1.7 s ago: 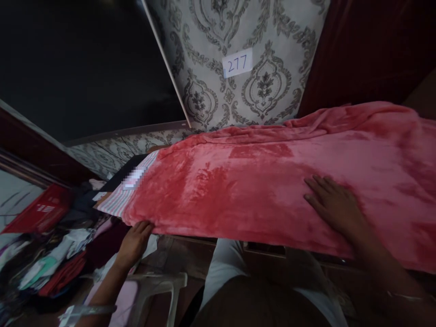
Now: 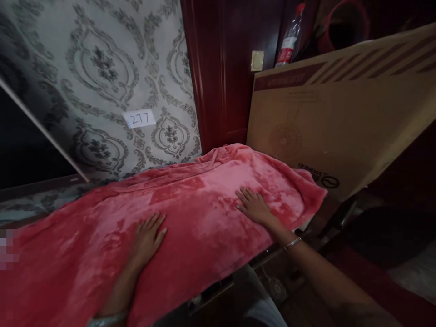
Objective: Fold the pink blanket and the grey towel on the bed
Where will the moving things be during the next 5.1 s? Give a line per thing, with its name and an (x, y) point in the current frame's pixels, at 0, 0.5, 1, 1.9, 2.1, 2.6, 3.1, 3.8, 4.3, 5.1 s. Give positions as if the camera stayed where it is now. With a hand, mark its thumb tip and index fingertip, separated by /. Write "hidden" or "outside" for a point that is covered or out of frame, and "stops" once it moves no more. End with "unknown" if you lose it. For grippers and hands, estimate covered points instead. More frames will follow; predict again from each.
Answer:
pink fleece blanket: (192, 223) (196, 218) (198, 211) (195, 211) (195, 212) (196, 210) (194, 213) (195, 214) (196, 215) (193, 221)
left hand: (164, 228)/(164, 216) (178, 206)/(176, 197) (192, 203)/(191, 194) (192, 202)/(191, 194) (192, 202)/(191, 194) (191, 203)/(191, 194) (192, 203)/(191, 195) (193, 203)/(192, 195) (193, 204)/(192, 196) (190, 208)/(193, 210)
right hand: (236, 204)/(234, 191) (239, 206)/(237, 193) (263, 194)/(258, 186) (310, 189)/(310, 193) (306, 187)/(309, 185) (328, 182)/(327, 181) (329, 196)/(331, 196) (308, 187)/(310, 190) (253, 198)/(254, 187) (225, 203)/(222, 191)

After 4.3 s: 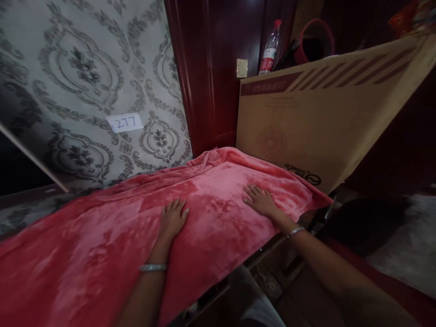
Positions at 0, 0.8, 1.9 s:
pink fleece blanket: (189, 221) (186, 227) (185, 231)
left hand: (185, 210)/(184, 202) (183, 214)/(185, 216) (174, 315)/(175, 271)
right hand: (245, 200)/(245, 189) (217, 206)/(215, 195) (223, 224)/(217, 211)

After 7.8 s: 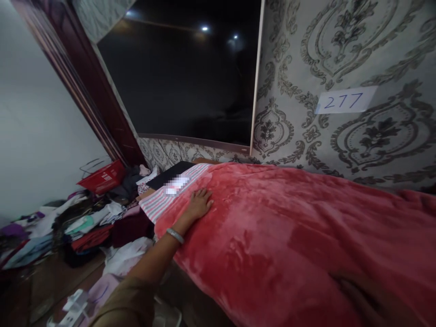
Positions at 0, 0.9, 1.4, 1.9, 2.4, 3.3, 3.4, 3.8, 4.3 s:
pink fleece blanket: (307, 236) (310, 239) (308, 239) (307, 240) (307, 241) (305, 240) (305, 240) (310, 244) (330, 273)
left hand: (211, 201)/(211, 193) (185, 186)/(187, 183) (191, 184)/(192, 185) (188, 188)/(189, 191) (189, 201)/(190, 205) (190, 182)/(190, 182) (190, 182)/(190, 183) (187, 187)/(186, 189) (240, 187)/(236, 176)
right hand: (343, 282)/(329, 276) (341, 280)/(328, 273) (342, 279)/(330, 274) (341, 279)/(329, 273) (341, 279)/(329, 274) (340, 277)/(329, 272) (340, 277)/(329, 273) (342, 276)/(329, 272) (337, 271)/(323, 265)

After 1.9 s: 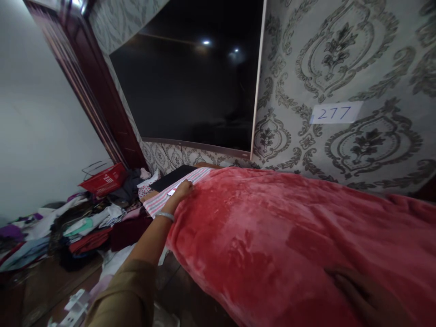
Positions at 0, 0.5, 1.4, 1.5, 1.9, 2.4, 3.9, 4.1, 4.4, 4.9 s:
pink fleece blanket: (305, 241) (305, 242) (304, 241) (304, 241) (308, 246) (326, 271) (327, 252) (327, 257) (327, 266) (325, 266)
left hand: (191, 189)/(193, 192) (192, 202)/(193, 206) (193, 184)/(193, 185) (194, 184)/(194, 185) (191, 189)/(189, 191) (242, 189)/(238, 179) (306, 215)/(301, 201) (308, 217)/(303, 204) (311, 220)/(304, 206) (311, 220)/(305, 206)
right hand: (337, 275)/(326, 271) (336, 274)/(325, 272) (335, 272)/(325, 270) (335, 272)/(325, 271) (337, 272)/(326, 270) (333, 267)/(320, 263) unknown

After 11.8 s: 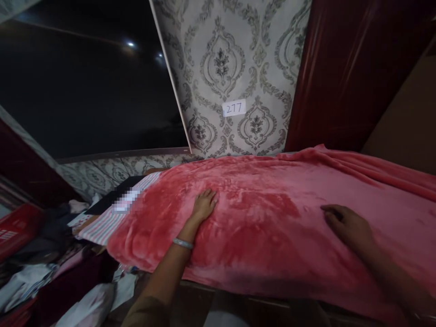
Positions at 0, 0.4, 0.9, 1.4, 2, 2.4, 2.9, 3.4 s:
pink fleece blanket: (266, 218) (265, 215) (260, 210) (256, 206) (259, 206) (258, 206) (259, 209) (259, 213)
left hand: (215, 200)/(216, 193) (215, 191)/(217, 190) (216, 187)/(219, 188) (217, 182)/(219, 187) (218, 189)/(217, 188) (187, 192)/(194, 189) (189, 197)/(194, 198) (184, 198)/(191, 195)
right hand: (326, 212)/(320, 209) (279, 190)/(275, 190) (269, 193)/(267, 192) (255, 198)/(251, 187) (265, 192)/(261, 192) (265, 195)/(262, 194) (262, 197)/(260, 197) (262, 196)/(258, 196)

